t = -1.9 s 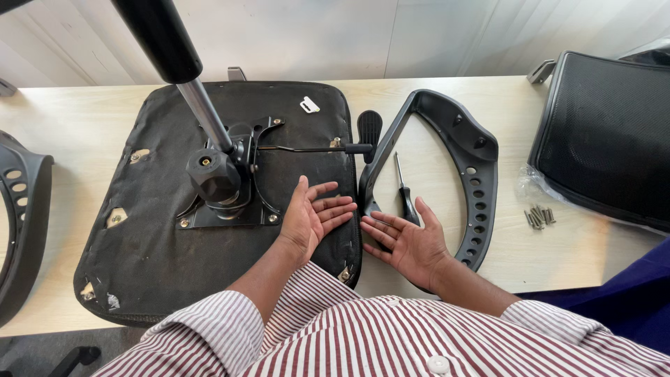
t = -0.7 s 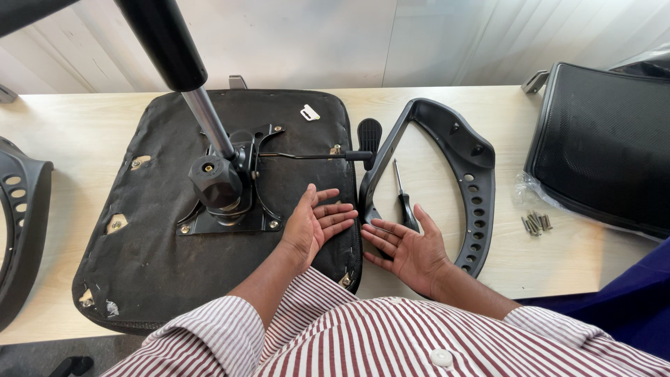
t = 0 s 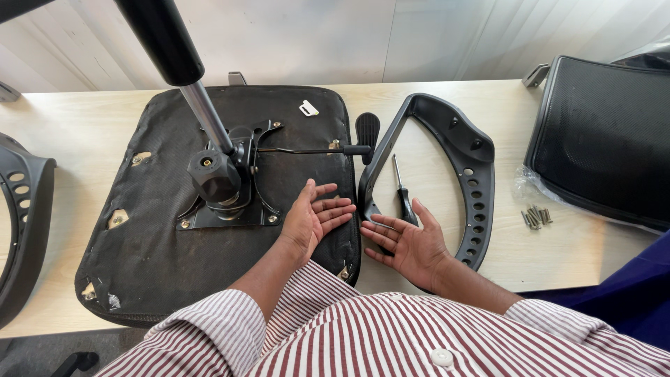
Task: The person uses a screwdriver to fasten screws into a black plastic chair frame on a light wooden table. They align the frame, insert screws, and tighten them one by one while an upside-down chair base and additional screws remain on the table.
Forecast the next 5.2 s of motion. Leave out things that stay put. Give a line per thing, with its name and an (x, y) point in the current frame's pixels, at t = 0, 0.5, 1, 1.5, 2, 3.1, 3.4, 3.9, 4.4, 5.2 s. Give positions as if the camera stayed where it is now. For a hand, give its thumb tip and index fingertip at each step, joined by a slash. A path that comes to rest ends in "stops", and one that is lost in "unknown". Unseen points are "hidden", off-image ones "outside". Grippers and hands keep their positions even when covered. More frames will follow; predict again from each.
black-handled screwdriver: (403, 197) (403, 197) (403, 197) (406, 204) (430, 183) (382, 210) (372, 227) (367, 234) (358, 237) (358, 229)
left hand: (306, 181)/(335, 188) (308, 181)/(335, 187) (310, 181)/(336, 187) (312, 184)/(337, 190) (332, 194)/(345, 198) (309, 251)/(314, 237) (317, 255)/(323, 241) (343, 313)/(345, 310) (332, 281)/(338, 269) (371, 246)/(359, 227)
right hand: (416, 200)/(372, 217) (398, 202)/(379, 215) (430, 230)/(443, 206) (400, 233)/(423, 222) (447, 184)/(450, 189) (408, 181)/(400, 170) (392, 204)/(386, 186) (384, 218)/(379, 195) (376, 225)/(371, 200) (355, 238)/(358, 195)

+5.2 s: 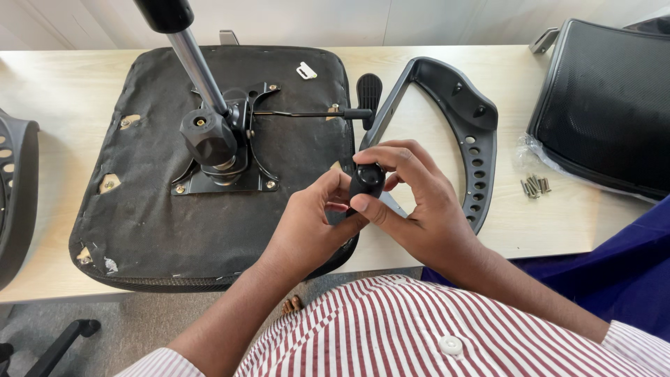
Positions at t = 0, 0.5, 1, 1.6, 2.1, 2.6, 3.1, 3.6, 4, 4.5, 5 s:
black-handled screwdriver: (365, 184) (369, 177) (456, 131) (453, 148) (468, 154) (470, 157) (461, 166) (472, 166) (474, 161) (464, 161) (468, 153)
left hand: (371, 215)/(359, 196) (373, 213)/(362, 191) (353, 214)/(350, 204) (323, 211)/(321, 200) (312, 214)/(310, 207) (312, 214)/(310, 206) (366, 227)/(359, 232) (371, 221)/(377, 229) (376, 216)/(376, 224) (386, 218)/(380, 216) (388, 220)/(390, 219)
right hand: (356, 203)/(360, 159) (363, 190)/(362, 147) (471, 115)/(483, 99) (464, 137)/(468, 121) (480, 144)/(478, 126) (482, 147)/(480, 129) (474, 156)/(476, 137) (484, 155)/(482, 137) (484, 151)/(482, 134) (473, 152)/(472, 136) (481, 141)/(484, 129)

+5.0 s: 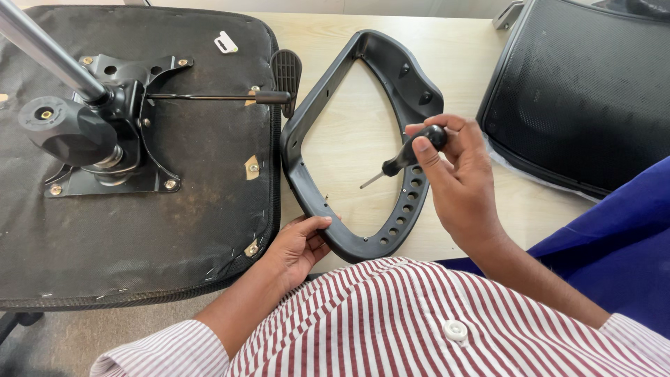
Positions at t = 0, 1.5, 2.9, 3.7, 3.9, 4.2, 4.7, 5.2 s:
black-handled screwdriver: (407, 155) (345, 188) (376, 220) (383, 224) stops
right hand: (421, 142)/(427, 127) (338, 196)/(341, 191) (325, 206)/(335, 206) (332, 203)/(332, 208) (333, 206)/(334, 211) (332, 208)/(333, 211) (338, 202)/(336, 211) (339, 209)/(336, 214)

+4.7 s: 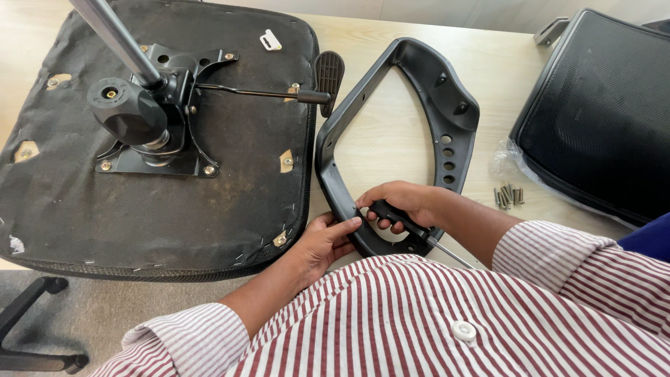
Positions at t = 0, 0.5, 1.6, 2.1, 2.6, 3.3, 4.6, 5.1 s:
black-handled screwdriver: (409, 224) (408, 229) (365, 128) (317, 128) (326, 144) (340, 158) stops
black plastic armrest frame: (446, 127) (448, 127) (455, 122) (455, 122) (453, 126) (460, 127) (463, 126) (466, 126)
left hand: (360, 220)/(356, 217) (359, 219)/(356, 224) (368, 145)/(366, 129) (328, 124)/(334, 134) (349, 157)/(343, 145) (360, 173)/(354, 159) (363, 175)/(357, 163) (363, 177)/(357, 164)
right hand: (363, 202)/(360, 211) (364, 208)/(360, 213) (377, 64)/(360, 61) (378, 168)/(365, 204) (366, 207)/(356, 219) (362, 219)/(360, 212) (361, 218)/(359, 214) (358, 210)/(356, 222)

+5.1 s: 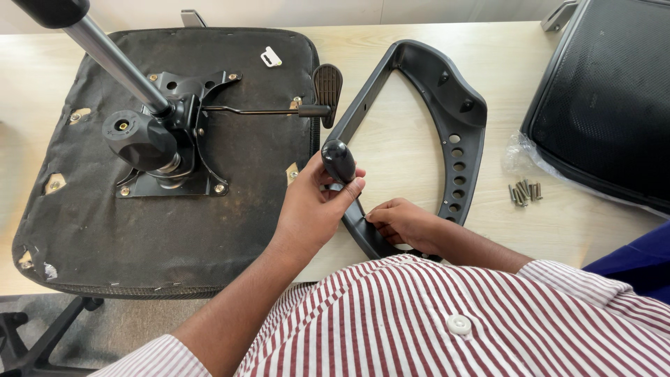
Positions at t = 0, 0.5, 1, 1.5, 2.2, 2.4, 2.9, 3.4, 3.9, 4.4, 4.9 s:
black-handled screwdriver: (342, 170) (341, 167) (353, 167) (353, 161) (359, 162) (356, 165) (353, 168) (352, 169) (360, 171) (365, 161) (355, 175)
left hand: (362, 183)/(356, 171) (362, 181)/(354, 169) (369, 182)/(364, 166) (370, 166)/(351, 146) (370, 155)/(369, 124) (361, 146)/(369, 121) (362, 145)/(366, 129) (375, 155)/(356, 117) (381, 164)/(370, 139) (361, 152)/(367, 108) (369, 139)/(340, 135)

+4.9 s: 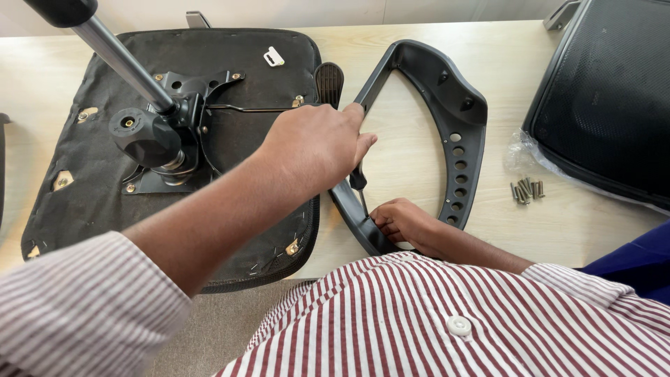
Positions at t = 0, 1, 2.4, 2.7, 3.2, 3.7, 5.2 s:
black-handled screwdriver: (357, 175) (363, 180) (366, 181) (356, 174) (363, 173) (363, 165) (367, 166)
left hand: (371, 138)/(342, 135) (386, 159)/(371, 144) (366, 185)/(382, 165) (375, 159)/(374, 125) (377, 172)/(382, 128) (379, 165)/(376, 119) (388, 159)/(386, 120)

